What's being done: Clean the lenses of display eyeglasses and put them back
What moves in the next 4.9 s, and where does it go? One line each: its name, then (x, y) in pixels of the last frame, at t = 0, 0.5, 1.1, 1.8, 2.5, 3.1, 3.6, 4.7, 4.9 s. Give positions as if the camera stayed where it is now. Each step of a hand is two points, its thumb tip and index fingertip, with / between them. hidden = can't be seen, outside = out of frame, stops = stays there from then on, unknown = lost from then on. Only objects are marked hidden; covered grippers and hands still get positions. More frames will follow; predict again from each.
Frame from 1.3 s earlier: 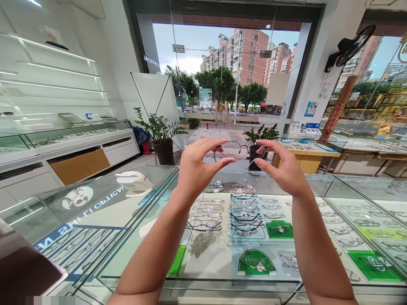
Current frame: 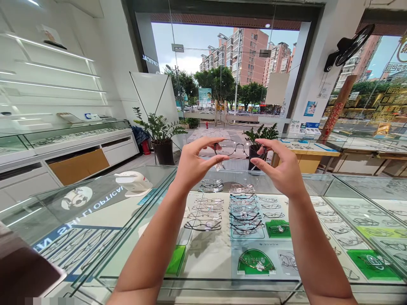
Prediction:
thin dark-rimmed eyeglasses: (235, 150) (235, 150) (240, 151) (240, 141) (229, 174) (228, 182) (234, 186) (246, 196) (242, 191)
left hand: (231, 158)/(225, 141) (230, 158)/(225, 142) (233, 160)/(227, 141) (231, 151)/(226, 130) (220, 180)/(215, 167) (221, 186)/(216, 175) (227, 191)/(222, 178) (242, 210)/(242, 191) (235, 199)/(234, 183)
right hand: (253, 159)/(254, 142) (250, 160)/(253, 143) (254, 160)/(254, 142) (255, 156)/(257, 135) (252, 179)/(250, 169) (247, 184)/(241, 179) (257, 175)/(253, 170) (245, 190)/(242, 190) (251, 183)/(245, 189)

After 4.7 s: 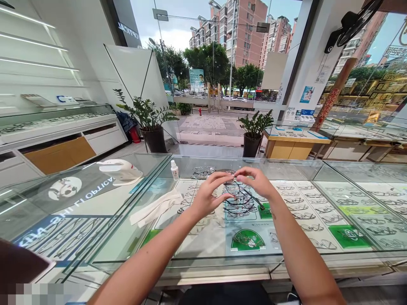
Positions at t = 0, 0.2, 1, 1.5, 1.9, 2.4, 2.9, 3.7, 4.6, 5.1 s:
thin dark-rimmed eyeglasses: (238, 183) (233, 178) (221, 177) (216, 176) (207, 172) (207, 179) (199, 173) stops
thin metal-framed eyeglasses: (203, 173) (203, 173) (203, 173) (203, 173) (203, 173) (203, 173) (201, 180) (199, 176) (213, 180) (213, 179)
left hand: (233, 196)/(234, 178) (227, 186)/(226, 170) (227, 183)/(224, 169) (224, 178)/(223, 181) (206, 172)/(207, 173) (205, 180)/(206, 180) (205, 180)/(207, 180) (209, 174)/(216, 169) (224, 179)/(224, 178) (223, 177)/(221, 178)
right hand: (237, 177)/(235, 177) (243, 170)/(238, 176) (234, 176)/(236, 180) (224, 183)/(223, 179) (232, 177)/(237, 185) (236, 178)/(248, 185) (234, 179)/(246, 187) (229, 180)/(241, 187) (228, 178)/(229, 180) (231, 175)/(232, 178)

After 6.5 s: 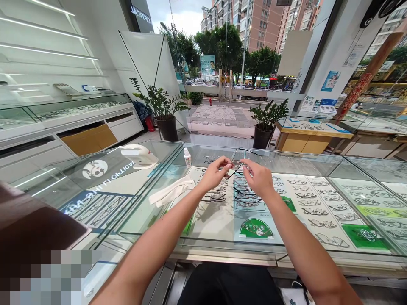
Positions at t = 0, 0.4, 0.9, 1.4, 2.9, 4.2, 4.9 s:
thin metal-framed eyeglasses: (235, 166) (233, 164) (234, 164) (239, 163) (243, 162) (239, 165) (240, 159)
small white spray bottle: (188, 157) (188, 157) (188, 157) (188, 157) (207, 153) (221, 164) (225, 171)
left hand: (232, 165)/(231, 167) (223, 155)/(220, 157) (222, 154)/(219, 157) (237, 167)/(234, 169) (210, 149)/(211, 150) (225, 161)/(222, 170) (235, 171)/(228, 177)
right hand: (245, 167)/(240, 161) (247, 167)/(243, 164) (245, 167)/(243, 169) (234, 173)/(231, 165) (243, 166)/(239, 163) (234, 179)/(227, 180) (240, 169)/(233, 165)

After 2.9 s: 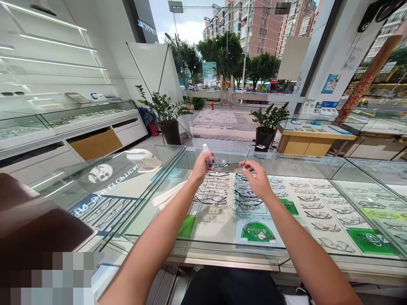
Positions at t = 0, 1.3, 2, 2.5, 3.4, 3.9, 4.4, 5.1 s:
small white spray bottle: (208, 156) (221, 167) (225, 174) (197, 153) (182, 159) stops
cream cleaning cloth: (168, 196) (168, 196) (168, 196) (168, 196) (168, 196) (178, 190) (186, 167) (230, 177)
left hand: (211, 153)/(212, 154) (225, 164)/(223, 173) (235, 173)/(229, 180) (205, 154)/(201, 154) (189, 165)/(181, 159) (191, 186)/(187, 180) (198, 151)/(198, 154) (229, 160)/(232, 164)
right hand: (244, 169)/(239, 166) (234, 181)/(228, 182) (240, 171)/(233, 168) (242, 170)/(235, 167) (242, 171)/(236, 168) (242, 171)/(236, 167) (244, 170)/(238, 169) (250, 164)/(244, 164)

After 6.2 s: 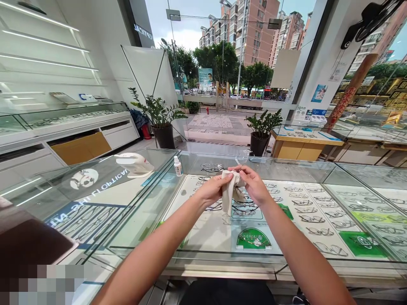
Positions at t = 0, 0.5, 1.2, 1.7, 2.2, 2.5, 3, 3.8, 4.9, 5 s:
thin metal-framed eyeglasses: (237, 170) (234, 171) (235, 171) (238, 171) (237, 171) (236, 172) (236, 172) (231, 169) (227, 175) (227, 175)
cream cleaning cloth: (231, 188) (224, 190) (230, 192) (229, 186) (229, 187) (226, 186) (230, 185) (220, 180) stops
left hand: (234, 175)/(235, 181) (232, 172)/(233, 180) (237, 177)/(236, 188) (239, 181)/(238, 179) (236, 177)/(237, 183) (238, 180)/(239, 176) (238, 182)/(239, 176) (221, 162)/(223, 173) (228, 168)/(226, 179) (229, 169)/(226, 179)
right hand: (240, 171)/(234, 170) (235, 177)/(226, 169) (236, 174)/(227, 174) (238, 172)/(232, 170) (239, 172)/(233, 171) (237, 173)/(231, 171) (239, 172)/(234, 172) (235, 176)/(230, 179) (228, 183)/(226, 188) (229, 183)/(226, 189)

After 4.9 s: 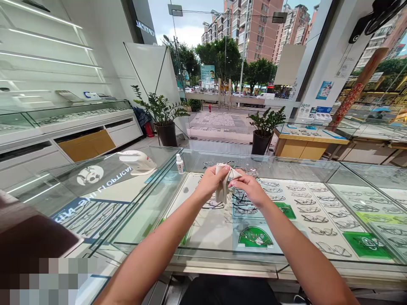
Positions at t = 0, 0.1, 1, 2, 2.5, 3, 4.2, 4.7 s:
thin metal-framed eyeglasses: (230, 174) (230, 174) (229, 173) (230, 172) (231, 172) (231, 172) (237, 172) (241, 170)
cream cleaning cloth: (223, 180) (223, 180) (223, 182) (223, 185) (226, 183) (226, 183) (228, 178) (231, 186)
left hand: (230, 166)/(228, 177) (232, 168)/(228, 177) (228, 167)/(225, 177) (229, 167)/(228, 176) (233, 171)/(229, 176) (235, 175)/(231, 173) (226, 164)/(230, 172) (234, 170)/(235, 182)
right hand: (231, 182)/(228, 187) (231, 181)/(228, 188) (230, 183)/(226, 188) (232, 181)/(229, 185) (233, 181)/(230, 184) (234, 179)/(230, 180) (241, 172)/(238, 176) (247, 168)/(243, 170)

